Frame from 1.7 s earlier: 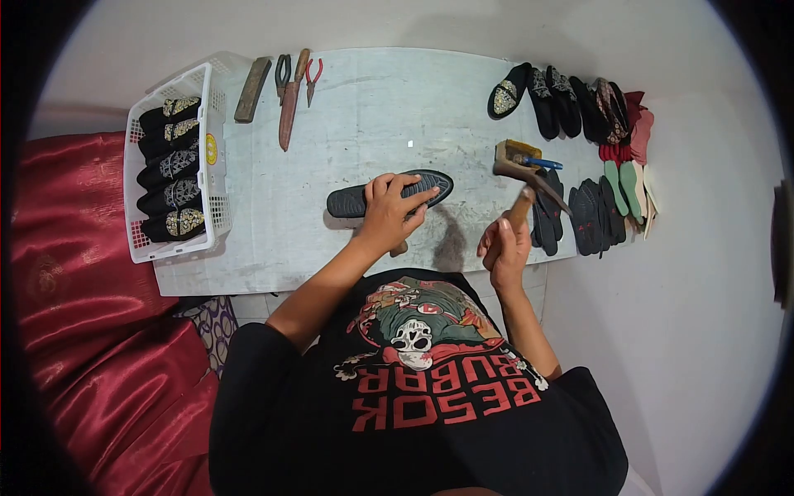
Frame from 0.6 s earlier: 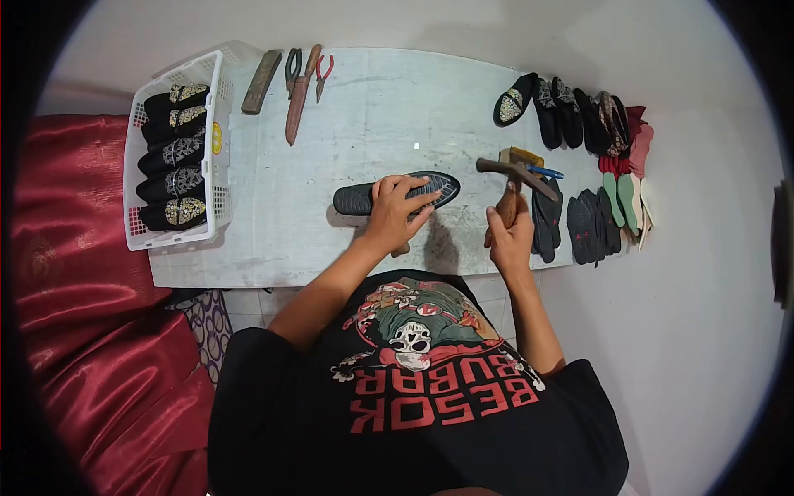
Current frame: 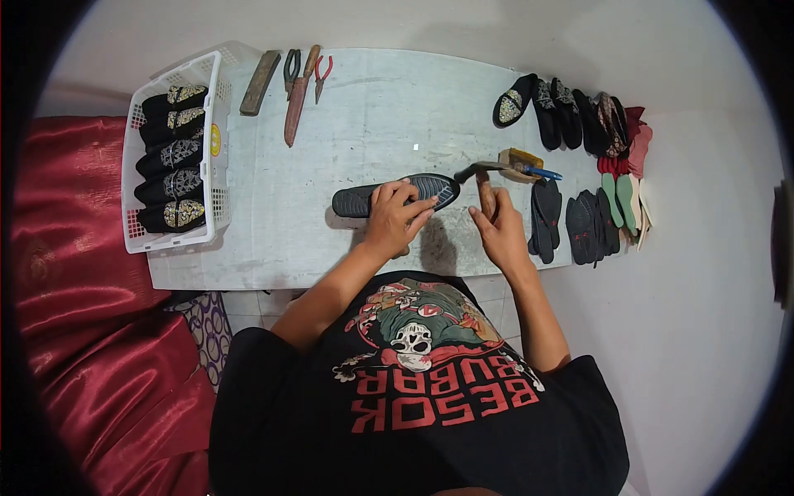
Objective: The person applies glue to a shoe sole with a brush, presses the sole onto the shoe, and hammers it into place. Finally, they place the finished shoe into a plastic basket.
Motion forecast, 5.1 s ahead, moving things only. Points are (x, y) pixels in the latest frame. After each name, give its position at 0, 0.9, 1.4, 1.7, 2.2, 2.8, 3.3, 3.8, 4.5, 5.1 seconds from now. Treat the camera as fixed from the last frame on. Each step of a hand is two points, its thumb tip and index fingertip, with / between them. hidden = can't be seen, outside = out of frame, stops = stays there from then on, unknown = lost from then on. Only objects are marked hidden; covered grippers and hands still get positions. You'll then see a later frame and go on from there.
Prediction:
wooden-handled cobbler's hammer: (485, 190) (467, 193) (458, 177) (452, 173) (435, 168) (417, 182) (463, 177) (469, 210) (478, 220) (465, 228)
left hand: (428, 214)/(434, 200) (428, 216)/(434, 201) (414, 221)/(418, 209) (413, 221)/(418, 212) (411, 221)/(415, 212) (409, 222)/(411, 216) (410, 221)/(414, 213) (406, 213)/(415, 206) (409, 207)/(430, 193) (408, 206)/(429, 193)
right hand: (475, 210)/(489, 200) (467, 214)/(476, 205) (459, 199)/(469, 187) (458, 202)/(466, 190) (439, 196)/(449, 180) (428, 207)/(434, 188) (456, 200)/(469, 190) (462, 226)/(472, 214) (467, 233)/(473, 223) (461, 245)/(466, 238)

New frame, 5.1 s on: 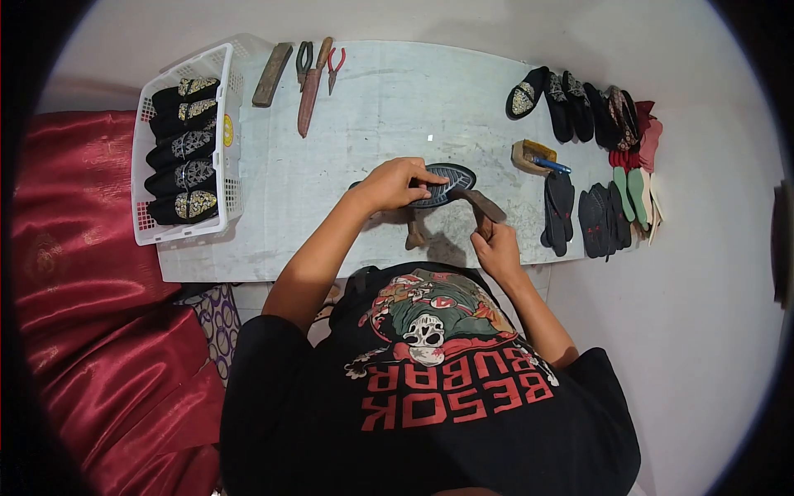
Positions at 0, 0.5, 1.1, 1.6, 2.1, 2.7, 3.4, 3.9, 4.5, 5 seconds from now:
wooden-handled cobbler's hammer: (481, 217) (474, 220) (465, 229) (450, 226) (461, 202) (476, 192) (461, 215) (460, 205) (429, 220) (418, 216)
left hand: (425, 194)/(446, 181) (425, 196)/(448, 183) (411, 196)/(450, 184) (414, 199)/(444, 179) (411, 195)/(421, 171) (408, 195)/(421, 173) (409, 198)/(420, 175) (379, 198)/(385, 176) stops
right hand: (477, 234)/(483, 227) (472, 238)/(478, 227) (462, 243)/(466, 231) (453, 245)/(458, 232) (462, 222)/(465, 207) (473, 211)/(479, 194) (461, 231)/(464, 218) (461, 229)/(462, 211) (433, 237)/(434, 221) (423, 233)/(425, 219)

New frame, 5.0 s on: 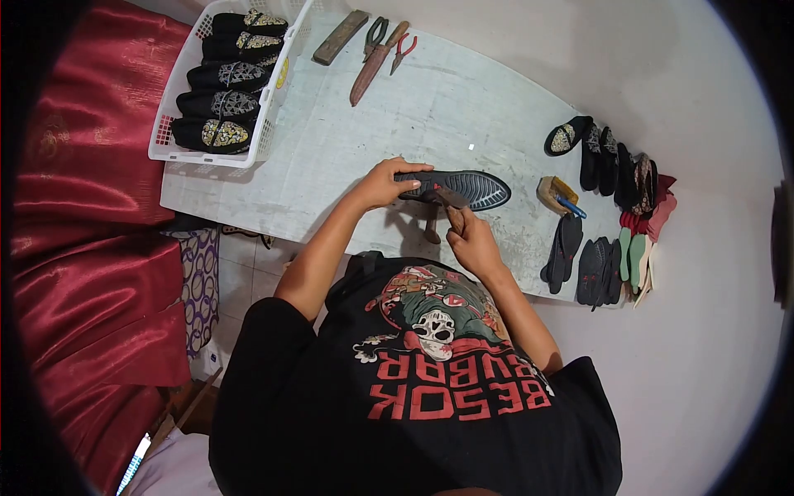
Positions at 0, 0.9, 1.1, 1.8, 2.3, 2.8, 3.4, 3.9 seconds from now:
wooden-handled cobbler's hammer: (453, 213) (475, 217) (482, 215) (537, 239) (519, 233) (516, 213) (513, 212) (506, 220)
left hand: (417, 187)/(430, 169) (418, 187)/(432, 165) (443, 200)/(459, 186) (467, 197)/(464, 182) (474, 197)/(475, 185) (463, 242)/(457, 207) (381, 176)/(365, 156) (399, 174)/(404, 171)
right hand: (453, 231)/(457, 219) (472, 237)/(479, 222) (476, 235)/(483, 220) (525, 253)/(528, 251) (517, 250)/(525, 242) (513, 231)/(526, 212) (514, 226)/(528, 213) (500, 192)/(500, 185)

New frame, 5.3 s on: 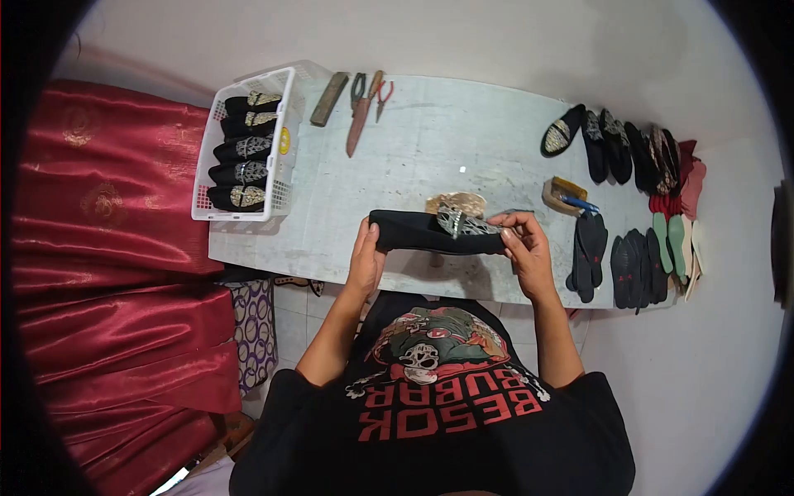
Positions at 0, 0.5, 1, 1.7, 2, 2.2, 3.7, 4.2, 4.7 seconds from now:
black loafer with silver embroidery: (438, 232) (294, 210) (226, 192) (225, 198) stops
left hand: (371, 223)/(386, 213) (254, 215)/(258, 193) (200, 195)/(200, 183) (194, 194)/(197, 191) (200, 185)/(200, 181) (209, 182)/(207, 181) (307, 235)/(315, 229) (374, 233)/(386, 230) (463, 278)/(471, 269)
right hand: (506, 231)/(503, 223) (336, 221)/(328, 181) (248, 197)/(239, 174) (246, 200)/(243, 187) (255, 199)/(248, 184) (250, 202)/(242, 187) (335, 237)/(329, 227) (421, 269)/(417, 259) (510, 279)/(505, 270)

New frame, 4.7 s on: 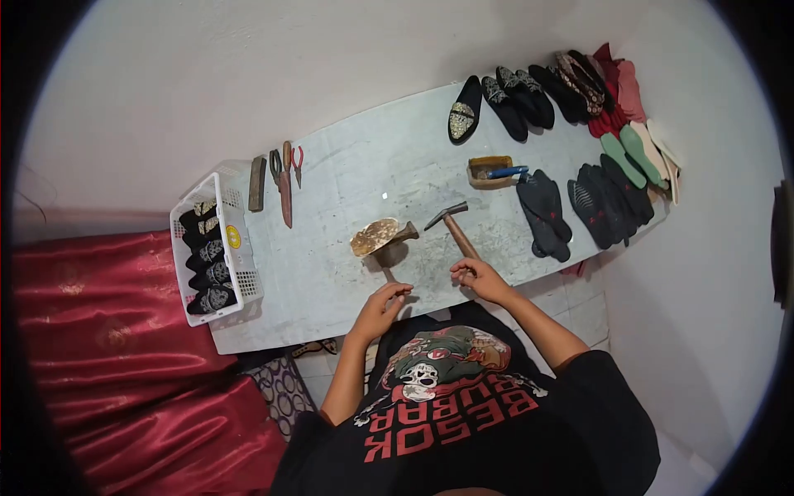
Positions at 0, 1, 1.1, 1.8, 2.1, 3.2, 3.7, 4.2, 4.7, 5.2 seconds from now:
black loafer with gold embroidery: (465, 110) (465, 110) (465, 110) (465, 109) (456, 109) (454, 162) (495, 225) (408, 217) (396, 219) (378, 234)
left hand: (403, 297)/(410, 286) (428, 265)/(435, 253) (442, 245)/(445, 226) (468, 200)/(449, 173) (433, 131)/(419, 131) (406, 175)/(435, 164) (423, 207)/(444, 201) (358, 235)/(357, 228) (352, 233)/(355, 230) (329, 243)/(337, 241)
right hand: (459, 277)/(452, 271) (443, 261)/(438, 257) (447, 238)/(441, 232) (461, 115)/(466, 106) (458, 113)/(458, 111) (453, 169)/(446, 164) (489, 232)/(488, 222) (470, 181)/(441, 192) (444, 190)/(438, 189) (425, 210)/(422, 207)

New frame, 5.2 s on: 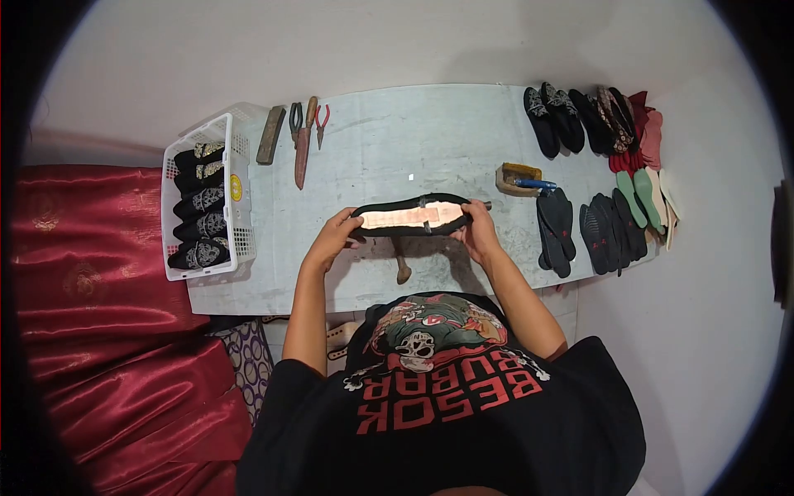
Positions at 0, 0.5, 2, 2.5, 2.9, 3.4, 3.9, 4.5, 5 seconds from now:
black loafer with gold embroidery: (412, 217) (383, 220) (384, 223) stops
black rubber sole: (557, 227) (557, 227) (557, 227) (557, 227) (557, 227) (548, 223) (547, 226) (535, 228) (485, 228)
left hand: (362, 217)/(367, 216) (329, 218)/(338, 213) (332, 228)/(342, 221) (328, 239)/(337, 234) (414, 266)/(419, 269) (522, 238)/(524, 231) (547, 241)/(549, 232) (553, 211)/(555, 212) (491, 205)/(517, 214)
right hand: (465, 204)/(460, 200) (426, 218)/(423, 206) (414, 206)/(411, 204) (428, 205)/(418, 211) (486, 254)/(476, 255) (554, 235)/(560, 217) (561, 232)/(569, 215) (564, 229)/(548, 226) (543, 191)/(538, 193)

